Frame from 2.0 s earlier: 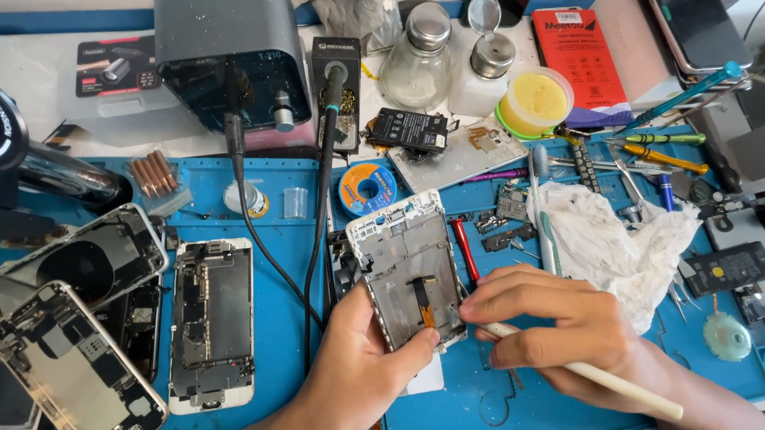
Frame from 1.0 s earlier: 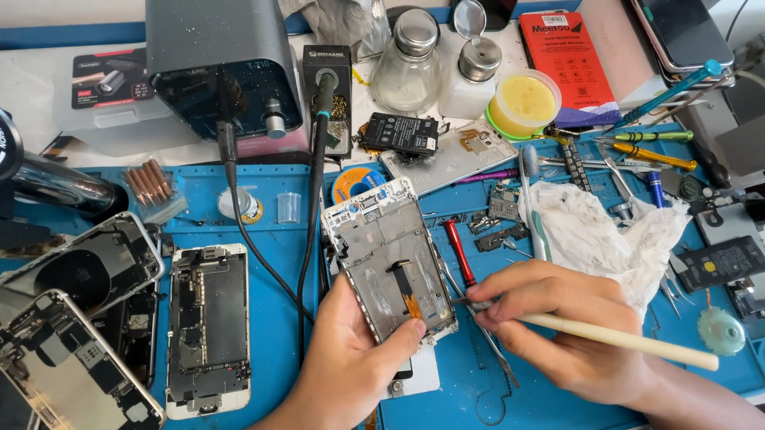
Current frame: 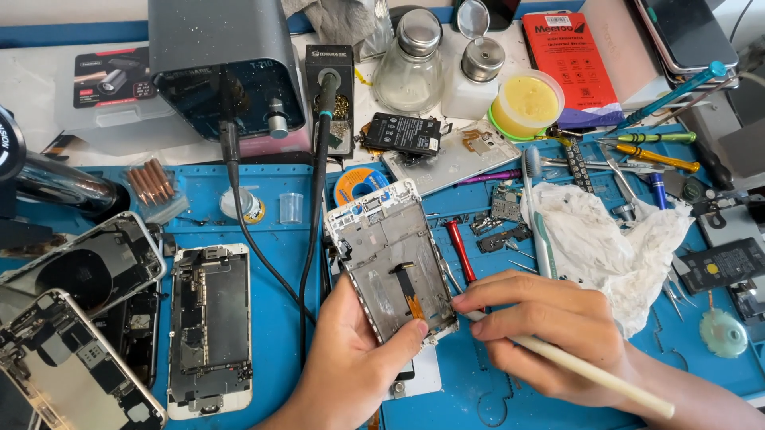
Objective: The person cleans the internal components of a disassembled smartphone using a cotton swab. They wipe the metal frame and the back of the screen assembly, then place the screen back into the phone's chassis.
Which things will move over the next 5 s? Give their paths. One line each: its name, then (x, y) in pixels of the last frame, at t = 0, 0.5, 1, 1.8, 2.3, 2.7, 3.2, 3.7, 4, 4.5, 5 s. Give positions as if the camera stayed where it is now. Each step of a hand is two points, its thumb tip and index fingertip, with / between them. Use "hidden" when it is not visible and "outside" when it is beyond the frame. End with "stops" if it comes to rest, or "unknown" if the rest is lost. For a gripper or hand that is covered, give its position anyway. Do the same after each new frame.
cream-handled craft knife: (562, 358) (542, 375) (587, 366) (560, 370) (551, 376) (561, 373) (556, 371) (535, 378) (523, 375) (554, 373) (543, 376)
right hand: (488, 340)/(479, 334) (481, 352)/(474, 325) (485, 327)/(507, 316) (485, 337)/(499, 336) (477, 344)/(489, 343) (489, 348)/(493, 343) (483, 347)/(508, 349) (485, 353)/(496, 343) (467, 344)/(504, 351) (480, 349)/(504, 353) (476, 356)/(513, 325)

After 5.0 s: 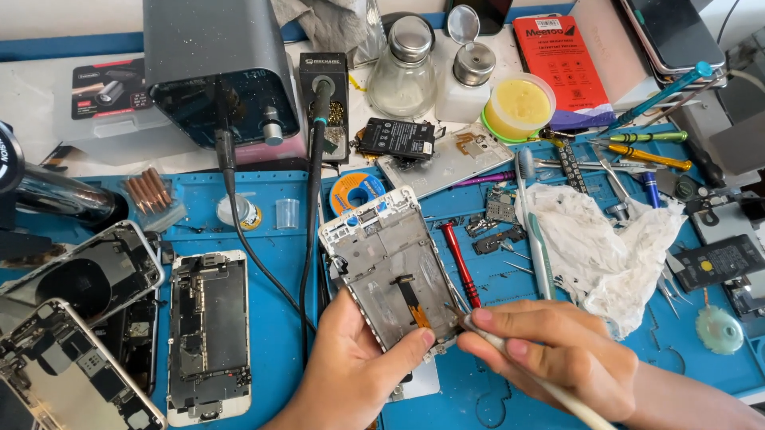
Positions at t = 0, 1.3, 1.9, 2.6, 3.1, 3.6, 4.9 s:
white smartphone mid-frame: (392, 276) (393, 272) (386, 270) (386, 271) (411, 349) (438, 361) (436, 334)
cream-handled craft knife: (538, 376) (589, 365) (569, 370) (559, 367) (586, 322) (552, 296) (586, 355)
left hand: (431, 331)/(407, 262) (429, 332)/(404, 261) (425, 327)/(397, 258) (424, 326)/(400, 260) (399, 377)/(439, 315) (417, 361)/(451, 341) (435, 329)/(435, 315)
right hand: (472, 358)/(507, 326) (513, 341)/(552, 335) (495, 341)/(514, 350) (494, 344)/(508, 342) (537, 290)/(517, 288) (477, 352)/(509, 314) (497, 339)/(493, 327)

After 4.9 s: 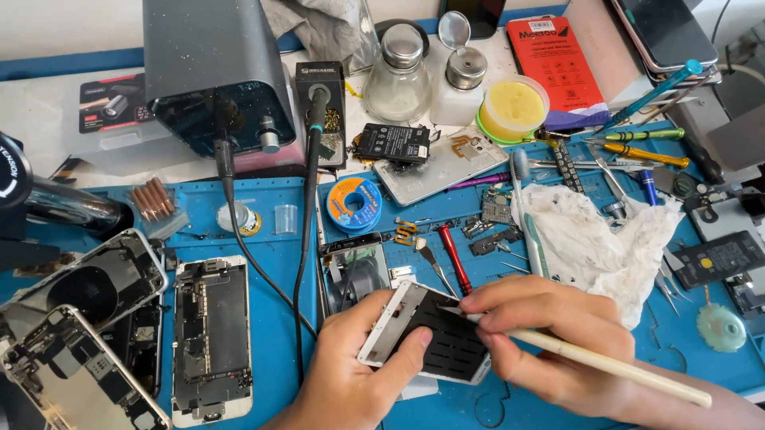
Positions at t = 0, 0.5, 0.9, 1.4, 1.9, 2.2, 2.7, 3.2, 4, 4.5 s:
white smartphone mid-frame: (430, 334) (431, 331) (433, 331) (439, 353) (427, 322) (423, 321) (442, 287) (435, 291) (418, 288) (421, 288)
cream-handled craft knife: (574, 354) (572, 363) (555, 387) (555, 405) (542, 334) (496, 335) (498, 309) (488, 310) (478, 302) (481, 305)
left hand: (428, 330)/(429, 316) (428, 334)/(429, 314) (429, 333)/(431, 316) (429, 340)/(421, 340) (405, 322)/(411, 295) (398, 328)/(402, 295) outside outside outside outside
right hand: (487, 338)/(483, 327) (488, 338)/(486, 329) (480, 357)/(477, 340) (485, 382)/(474, 360) (482, 303)/(488, 244) (441, 371)/(446, 301) (446, 340)/(459, 276) (440, 344)/(449, 276) (435, 341)/(436, 272) (440, 343)/(439, 273)

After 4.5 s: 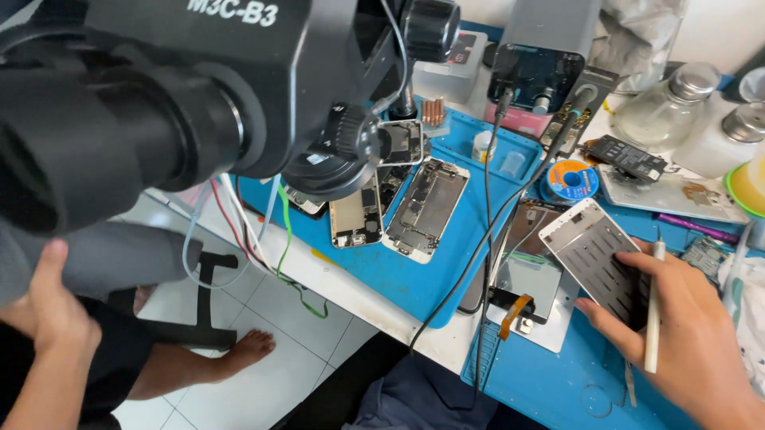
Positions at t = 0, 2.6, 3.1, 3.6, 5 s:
white smartphone mid-frame: (601, 262) (625, 250) (621, 255) (634, 245) (588, 273)
cream-handled craft knife: (654, 302) (673, 294) (661, 296) (683, 295) (705, 327)
right hand: (589, 312)/(627, 258) (602, 294)/(643, 247) (605, 296)/(636, 253) (614, 289)/(657, 242) (667, 296)/(658, 281)

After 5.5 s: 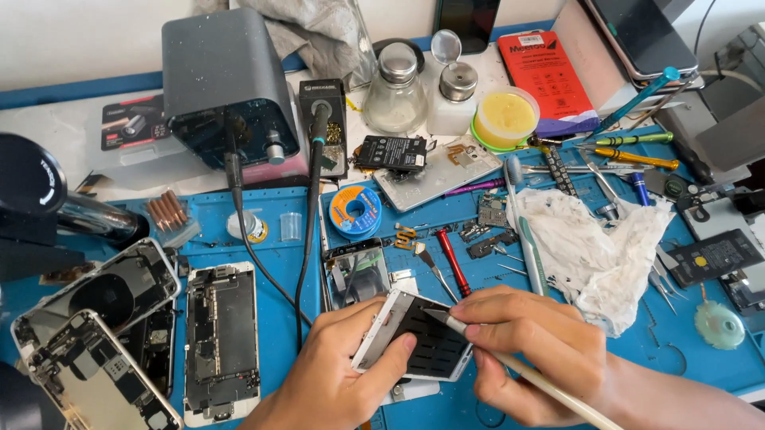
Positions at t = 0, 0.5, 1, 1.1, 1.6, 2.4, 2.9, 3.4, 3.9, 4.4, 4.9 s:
white smartphone mid-frame: (417, 336) (417, 336) (416, 335) (415, 334) (416, 333) (420, 372) (421, 372) (420, 371) (422, 376) (410, 405) (411, 404)
cream-handled craft knife: (531, 375) (538, 375) (531, 373) (530, 370) (524, 374) (555, 365) (564, 364) (551, 351) (556, 321) (526, 325) (537, 321)
left hand: (411, 333)/(414, 336) (410, 334)/(421, 328) (408, 332)/(410, 338) (407, 331)/(412, 335) (410, 330)/(417, 332) (408, 354)/(396, 359) (408, 357)/(393, 359) (410, 357)/(408, 359) (410, 366)/(415, 366) (408, 399)/(370, 387) (410, 396)/(372, 389)
right hand: (478, 354)/(475, 339) (483, 370)/(469, 348) (475, 357)/(470, 347) (475, 351)/(469, 340) (472, 352)/(465, 338) (491, 353)/(518, 356) (486, 358)/(506, 347) (476, 352)/(498, 333) (486, 342)/(513, 325) (475, 359)/(478, 345) (484, 364)/(490, 336)

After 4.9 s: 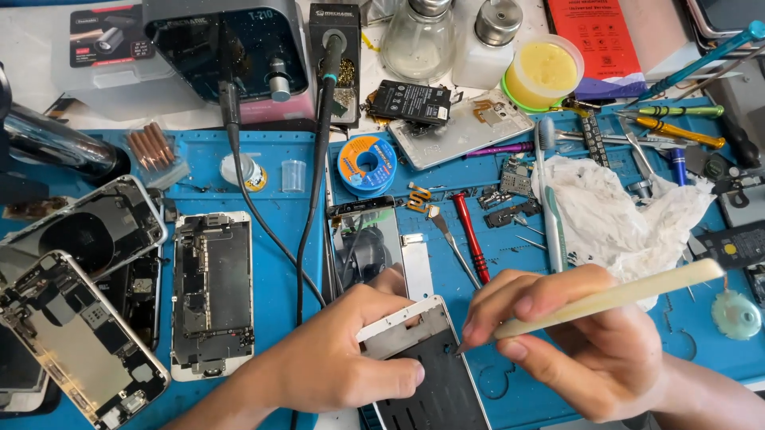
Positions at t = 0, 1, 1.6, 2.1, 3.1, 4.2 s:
white smartphone mid-frame: (422, 379) (429, 380) (433, 367) (436, 362) (439, 330) (435, 324)
cream-handled craft knife: (588, 306) (565, 366) (596, 330) (606, 350) (589, 336) (574, 355)
left hand: (421, 370)/(379, 360) (424, 374)/(414, 372) (433, 358)/(440, 351) (434, 350)/(447, 340) (434, 321)/(436, 314) (431, 319)/(430, 319)
right hand: (515, 346)/(531, 319) (534, 370)/(484, 372) (524, 347)/(525, 346) (508, 353)/(532, 364) (496, 333)/(528, 324) (487, 328)/(508, 329)

